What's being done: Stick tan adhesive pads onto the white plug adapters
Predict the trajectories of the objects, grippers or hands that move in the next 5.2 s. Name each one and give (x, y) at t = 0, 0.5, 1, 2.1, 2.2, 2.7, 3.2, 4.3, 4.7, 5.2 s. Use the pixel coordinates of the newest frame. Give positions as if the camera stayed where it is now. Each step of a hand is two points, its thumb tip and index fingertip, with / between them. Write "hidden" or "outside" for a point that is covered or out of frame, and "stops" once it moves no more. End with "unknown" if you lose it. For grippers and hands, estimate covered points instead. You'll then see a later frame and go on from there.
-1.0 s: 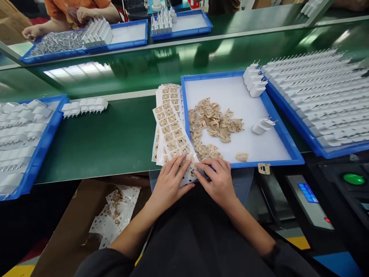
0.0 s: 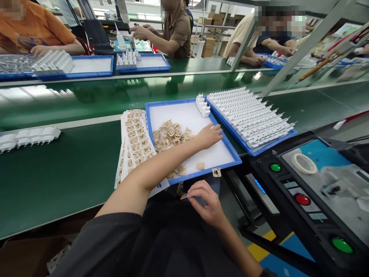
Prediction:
white plug adapter: (193, 153) (169, 175) (161, 188) (158, 189) (157, 189) (157, 191) (158, 185) (126, 169) (105, 157) (83, 143)
tan adhesive pad: (184, 196) (182, 201) (161, 197) (159, 191) (159, 191) (156, 192) (157, 194) hidden hidden hidden
left hand: (214, 139)/(222, 137) (170, 187)/(168, 164) (160, 197)/(155, 181) (161, 197)/(157, 182) (161, 197)/(156, 183) (160, 196)/(155, 184) (160, 195)/(155, 188) (125, 173)/(115, 161) (69, 121)/(62, 120) (96, 123)/(91, 118)
right hand: (191, 196)/(187, 198) (188, 194)/(187, 195) (168, 189)/(166, 191) (166, 184)/(164, 184) (165, 185)/(164, 184) (163, 184)/(163, 182) (159, 185)/(159, 183) (177, 157)/(176, 146) (171, 162)/(168, 157) (172, 163)/(167, 160)

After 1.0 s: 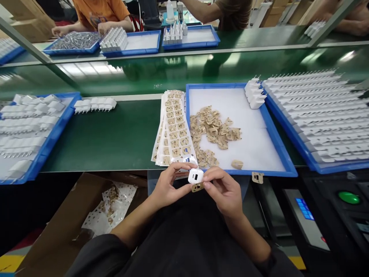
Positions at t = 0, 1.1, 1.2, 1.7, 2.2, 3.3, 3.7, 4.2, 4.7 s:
white plug adapter: (195, 176) (192, 177) (192, 177) (190, 177) (192, 173) (164, 148) (148, 133) (132, 117) (119, 104)
tan adhesive pad: (197, 187) (195, 179) (195, 179) (191, 179) (193, 181) hidden hidden hidden hidden
left hand: (194, 186)/(191, 169) (196, 186)/(195, 170) (196, 186)/(195, 171) (194, 184)/(193, 172) (194, 183)/(194, 176) (164, 152)/(157, 138) (124, 96)/(119, 94) (144, 100)/(140, 94) (186, 159)/(190, 142)
right hand: (205, 181)/(204, 183) (203, 175)/(202, 174) (201, 176)/(201, 174) (199, 174)/(200, 172) (196, 174)/(197, 172) (215, 149)/(217, 137) (207, 153)/(205, 146) (209, 155)/(204, 150) (189, 150)/(190, 146)

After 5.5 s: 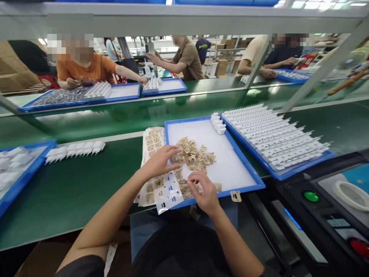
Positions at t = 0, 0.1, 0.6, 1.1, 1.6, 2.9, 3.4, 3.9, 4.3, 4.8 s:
white plug adapter: hidden hidden hidden (224, 134) (235, 162) (163, 199) (158, 201) stops
white plug adapter: hidden hidden hidden (220, 128) (233, 154) (226, 157) stops
tan adhesive pad: (184, 181) (185, 183) (195, 187) (206, 191) (204, 194) (171, 211) (171, 201) stops
left hand: (182, 166)/(183, 151) (196, 153)/(195, 136) (224, 135)/(222, 121) (219, 139)/(224, 131) (229, 168)/(233, 161) (170, 206)/(169, 187) (171, 208)/(166, 192) stops
right hand: (191, 182)/(189, 183) (190, 185)/(188, 185) (202, 194)/(202, 194) (211, 191)/(210, 191) (210, 193)/(209, 194) (176, 202)/(177, 202) (178, 195)/(179, 193) (176, 194)/(177, 193) (176, 194)/(177, 194) (173, 197)/(175, 194)

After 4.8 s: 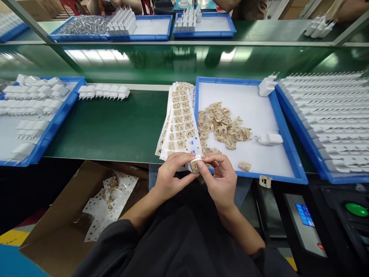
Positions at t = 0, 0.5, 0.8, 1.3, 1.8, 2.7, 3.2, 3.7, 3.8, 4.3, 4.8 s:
white plug adapter: (195, 165) (195, 163) (195, 163) (193, 166) (172, 147) (131, 93) stops
sheet of adhesive pads: (184, 122) (184, 122) (184, 122) (184, 122) (184, 122) (184, 122) (189, 127) (189, 126) (189, 126) (197, 130) (197, 130)
tan adhesive pad: hidden hidden hidden hidden hidden hidden hidden hidden (197, 147) (212, 183) (242, 193)
left hand: (198, 172)/(197, 158) (197, 171)/(194, 161) (197, 170)/(197, 164) (194, 174)/(191, 161) (173, 151)/(171, 139) (158, 99)/(155, 94) (197, 163)/(202, 137) (197, 168)/(201, 134) (197, 167)/(201, 133) (243, 148)/(247, 131) (272, 151)/(273, 139)
right hand: (200, 163)/(204, 162) (200, 161)/(200, 156) (198, 163)/(199, 160) (200, 162)/(197, 156) (221, 150)/(222, 142) (217, 152)/(214, 149) (197, 151)/(196, 144) (196, 150)/(196, 151) (197, 149)/(195, 152) (220, 184)/(220, 186) (256, 199)/(256, 200)

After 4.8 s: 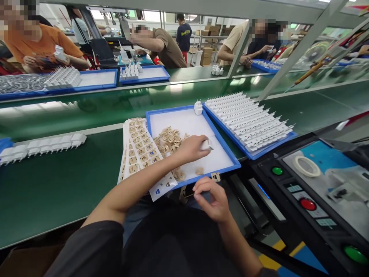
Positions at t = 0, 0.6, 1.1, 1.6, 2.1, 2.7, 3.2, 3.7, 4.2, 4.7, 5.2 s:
white plug adapter: (205, 144) (139, 185) (151, 190) (172, 194) (165, 192) (163, 192) (162, 192) (161, 190) (162, 191) (158, 187) (102, 143)
tan adhesive pad: (190, 193) (217, 174) (229, 170) (200, 185) (167, 193) (164, 193) (163, 192) (160, 192) (161, 195) (160, 207) hidden
left hand: (207, 152)/(206, 143) (144, 191)/(142, 179) (154, 196)/(153, 184) (174, 200)/(174, 185) (168, 196)/(164, 184) (167, 196)/(163, 184) (165, 194)/(163, 184) (163, 193)/(159, 184) (162, 193)/(160, 188) (160, 192)/(154, 181) (108, 145)/(99, 139)
right hand: (200, 193)/(199, 194) (222, 172)/(222, 171) (233, 170)/(236, 170) (208, 181)/(208, 182) (172, 185)/(172, 185) (170, 186)/(170, 186) (167, 188)/(168, 185) (166, 187)/(166, 182) (164, 188)/(164, 186) (166, 191)/(164, 192) (181, 167)/(179, 160)

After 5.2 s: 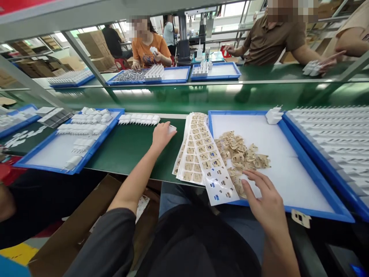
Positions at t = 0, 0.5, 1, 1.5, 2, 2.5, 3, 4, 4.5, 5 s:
white plug adapter: (171, 129) (167, 119) (163, 121) stops
white plug adapter: (274, 118) (274, 118) (274, 118) (274, 118) (274, 118) (279, 120) (249, 150) (207, 189) stops
sheet of adhesive pads: (209, 158) (209, 158) (220, 156) (213, 160) (209, 151) stops
tan adhesive pad: (301, 219) (307, 223) (302, 222) (273, 209) (255, 182) (272, 190) (270, 185) (215, 194) (212, 190) (209, 189)
left hand: (176, 132)/(171, 125) (176, 119)/(169, 115) (225, 175)/(227, 169) (220, 202)/(226, 193) (234, 158)/(237, 151) (284, 126)/(288, 116) (261, 154)/(257, 134) (208, 197)/(207, 180) stops
right hand: (247, 182)/(244, 173) (317, 223)/(313, 221) (312, 223)/(306, 222) (283, 216)/(281, 216) (257, 186)/(256, 186) (271, 195)/(271, 192) (267, 192)/(270, 189) (223, 193)/(222, 192) (219, 188)/(219, 187) (215, 188)/(216, 187)

